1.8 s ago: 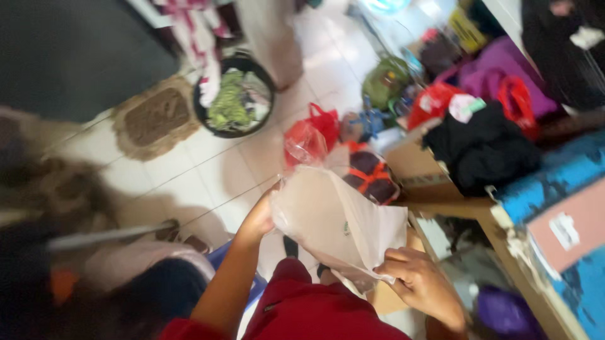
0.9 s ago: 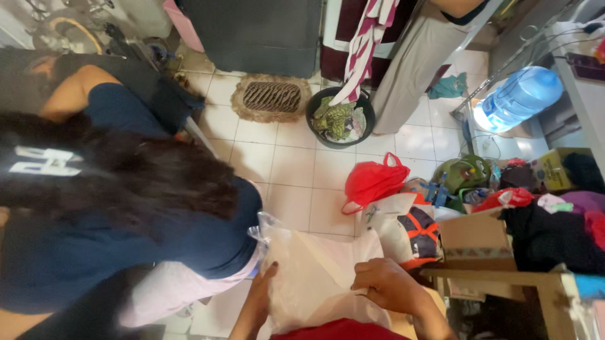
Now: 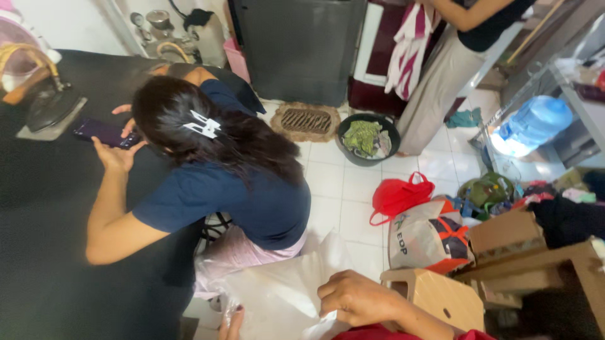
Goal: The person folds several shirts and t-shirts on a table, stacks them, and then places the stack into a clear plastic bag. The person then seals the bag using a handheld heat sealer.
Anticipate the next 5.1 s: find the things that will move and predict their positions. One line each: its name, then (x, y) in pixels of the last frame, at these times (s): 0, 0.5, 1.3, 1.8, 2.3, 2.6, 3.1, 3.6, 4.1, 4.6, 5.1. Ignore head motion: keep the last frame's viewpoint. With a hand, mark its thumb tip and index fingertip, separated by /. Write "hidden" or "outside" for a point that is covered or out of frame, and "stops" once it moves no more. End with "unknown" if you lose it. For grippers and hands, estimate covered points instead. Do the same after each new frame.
white plastic bag holding clear bags: (276, 295) (257, 316) outside outside outside outside outside stops
yellow stapler: hidden outside outside outside outside outside (46, 331) outside outside stops
left hand: (239, 303)/(242, 296) (223, 330)/(225, 317) outside outside outside outside outside outside outside outside outside
right hand: (340, 317)/(328, 316) (306, 304)/(291, 308) outside unknown

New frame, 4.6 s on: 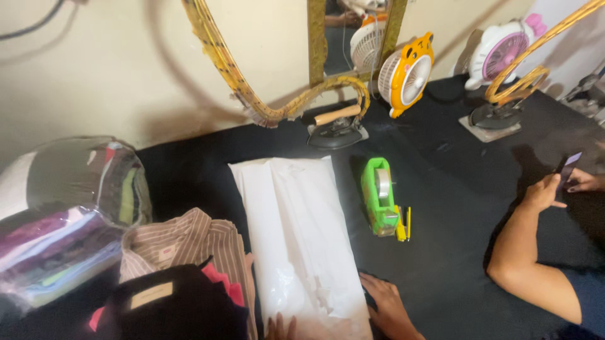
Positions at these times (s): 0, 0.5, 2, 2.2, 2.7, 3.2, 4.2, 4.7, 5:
white plastic bag holding clear bags: (298, 247) (298, 247) (298, 247) (298, 247) (298, 247) (298, 247) (299, 247) (319, 251) (320, 247)
small dark green bottle: hidden (386, 258) (400, 276) stops
left hand: (307, 326)/(291, 306) (311, 321)/(294, 301) (310, 332)/(291, 307) (308, 333)/(291, 308) (302, 329)/(291, 307) (303, 319)/(291, 300) (290, 301)/(260, 283) (283, 266)/(277, 249) (304, 256)/(299, 247)
right hand: (363, 304)/(357, 274) (395, 274)/(394, 257) (363, 309)/(363, 289) (363, 311)/(364, 291) (367, 310)/(368, 291) (366, 304)/(365, 288) (361, 275)/(361, 277) (387, 237)/(385, 239) (388, 238)/(388, 240)

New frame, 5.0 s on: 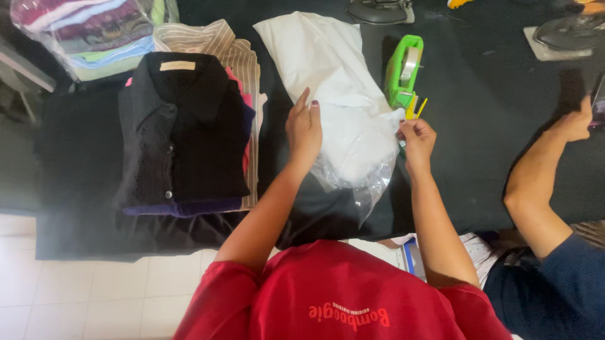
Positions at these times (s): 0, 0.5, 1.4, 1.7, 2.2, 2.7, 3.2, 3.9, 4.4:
left hand: (316, 105)/(313, 99) (338, 104)/(339, 110) (343, 110)/(344, 107) (345, 107)/(347, 104) (344, 110)/(346, 102) (335, 162)/(336, 139) (325, 178)/(317, 155) (200, 157)/(158, 113) (196, 119)/(177, 87)
right hand: (400, 119)/(399, 121) (366, 149)/(360, 141) (363, 134)/(345, 124) (374, 131)/(360, 115) (365, 131)/(354, 119) (381, 183)/(377, 167) (372, 208)/(374, 185) (325, 174)/(329, 147) (188, 129)/(192, 92)

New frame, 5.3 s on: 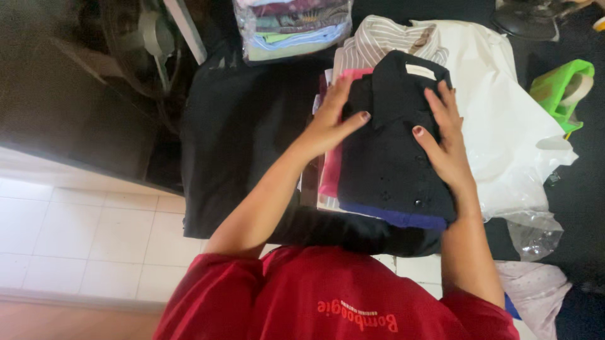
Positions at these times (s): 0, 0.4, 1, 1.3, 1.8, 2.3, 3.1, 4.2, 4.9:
clear plastic bag: hidden hidden hidden hidden hidden (528, 233) (517, 225) (594, 290) (604, 321)
left hand: (365, 117)/(350, 75) (302, 134)/(300, 124) (310, 147)/(304, 127) (293, 147)/(293, 133) (287, 178)/(283, 158) (381, 279)/(392, 262) (479, 208)/(489, 194) (466, 200)/(479, 187) (441, 225)/(449, 225)
right hand: (414, 133)/(428, 93) (383, 224)/(392, 180) (368, 220)/(371, 176) (355, 229)/(358, 181) (373, 266)/(395, 242) (529, 261)/(563, 249) (538, 251)/(536, 252) outside outside

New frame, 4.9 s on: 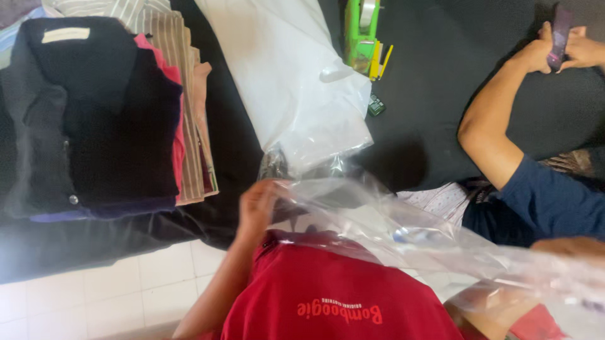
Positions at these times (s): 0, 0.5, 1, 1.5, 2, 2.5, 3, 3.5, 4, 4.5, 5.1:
clear plastic bag: (416, 236) (274, 222) (139, 243) (25, 223) (97, 188) (94, 196) (182, 171) (166, 175) (179, 167) (171, 156) (163, 169)
left hand: (274, 186)/(285, 183) (83, 302)/(91, 281) outside outside outside outside (121, 142)/(133, 142) (100, 146)/(117, 141) (59, 127)/(53, 116) (20, 97)/(28, 99) (113, 134)/(122, 135)
right hand: (602, 267)/(590, 268) (438, 123)/(434, 125) (221, 85)/(214, 79) (117, 200)/(53, 99) (249, 203)/(249, 191) (292, 161)/(289, 166) (231, 104)/(230, 112) (222, 111)/(220, 115) (263, 95)/(260, 92) (266, 60)/(261, 64) (222, 95)/(220, 101)

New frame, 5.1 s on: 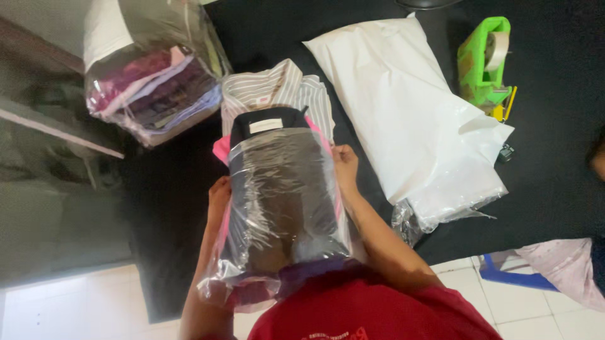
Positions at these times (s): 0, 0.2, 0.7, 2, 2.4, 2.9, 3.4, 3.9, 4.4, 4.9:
clear plastic bag: (279, 212) (271, 215) (276, 208) (206, 128) (294, 183) (315, 212) (307, 228) (277, 288) (272, 302) (335, 300)
left hand: (236, 182)/(243, 181) (230, 180)/(237, 177) (239, 174)/(245, 173) outside (167, 296)/(159, 298) (237, 332)/(234, 328) (232, 307)/(234, 302) (278, 336)/(272, 312) (327, 313)/(324, 307) (343, 298)/(344, 293)
right hand: (331, 142)/(330, 148) (326, 148)/(326, 153) (326, 133)/(324, 140) outside (413, 307)/(404, 307) (391, 297)/(378, 287) (365, 189)/(365, 180) (333, 291)/(328, 284) (358, 315)/(356, 308) (398, 296)/(400, 289)

